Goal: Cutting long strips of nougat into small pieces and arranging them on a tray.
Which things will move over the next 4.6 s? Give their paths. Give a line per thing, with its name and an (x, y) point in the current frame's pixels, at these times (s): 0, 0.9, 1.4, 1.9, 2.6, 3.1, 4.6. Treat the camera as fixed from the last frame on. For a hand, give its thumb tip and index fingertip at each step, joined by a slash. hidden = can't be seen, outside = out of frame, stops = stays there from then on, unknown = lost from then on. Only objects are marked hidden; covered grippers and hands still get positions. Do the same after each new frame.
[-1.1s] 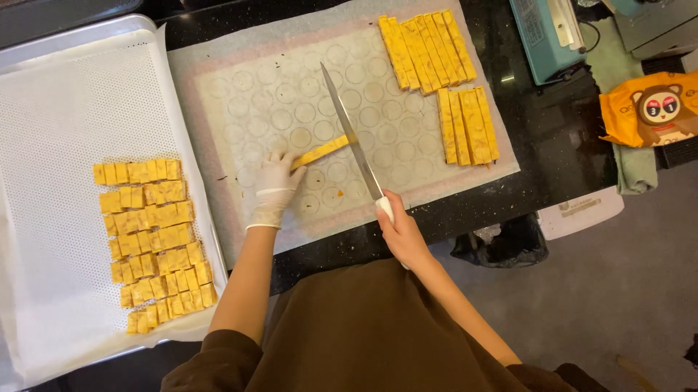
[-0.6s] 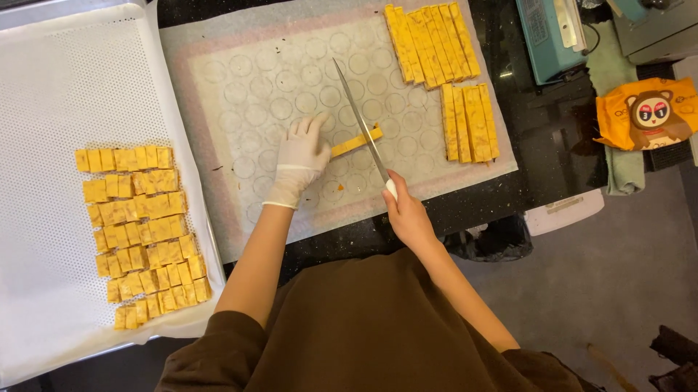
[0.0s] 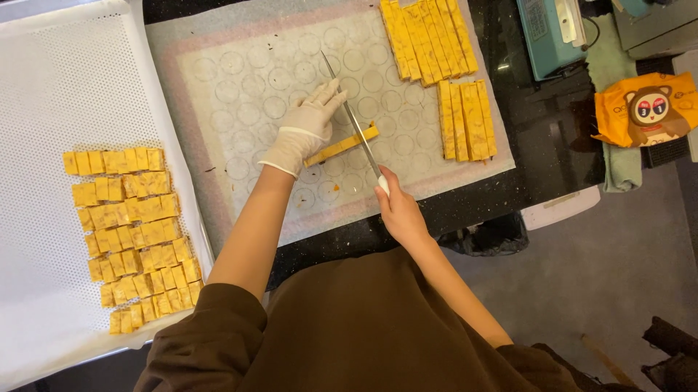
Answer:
long knife with white handle: (359, 131) (358, 128) (356, 124) (354, 118) (331, 124) (328, 121) (309, 125)
left hand: (324, 122)/(349, 94) (325, 122)/(348, 91) (321, 117)/(345, 87) (315, 113)/(340, 82) (300, 122)/(317, 83) (298, 119)/(316, 81) (283, 126)/(294, 86)
right hand: (377, 188)/(379, 170) (376, 186)/(379, 167) (375, 182)/(378, 163) (371, 175)/(373, 158) (352, 183)/(355, 165) (349, 180)/(352, 163) (332, 186)/(335, 168)

